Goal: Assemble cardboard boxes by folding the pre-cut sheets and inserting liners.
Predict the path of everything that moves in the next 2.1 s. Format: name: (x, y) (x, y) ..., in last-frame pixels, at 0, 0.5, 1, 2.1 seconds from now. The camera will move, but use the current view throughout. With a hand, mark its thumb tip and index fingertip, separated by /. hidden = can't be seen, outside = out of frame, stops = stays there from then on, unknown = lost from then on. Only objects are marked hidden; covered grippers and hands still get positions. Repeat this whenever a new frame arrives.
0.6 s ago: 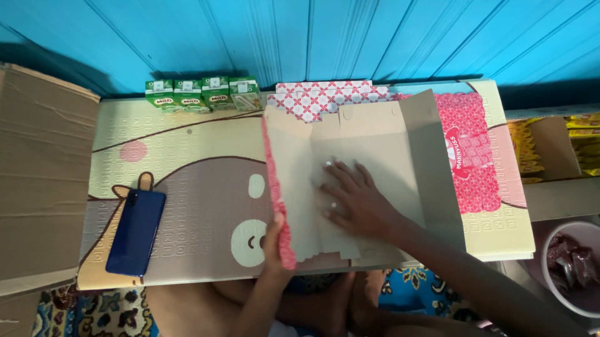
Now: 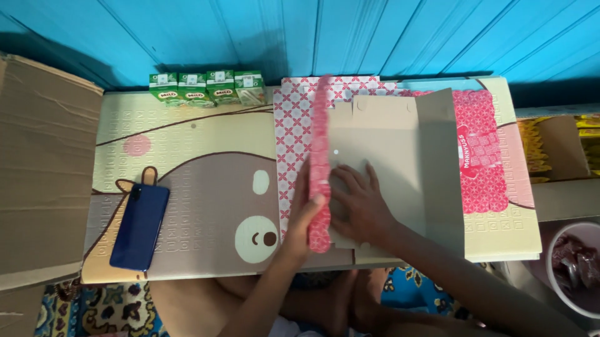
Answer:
left hand: (318, 192)/(303, 154) (307, 214)/(286, 181) (313, 193)/(302, 160) (319, 225)/(315, 213)

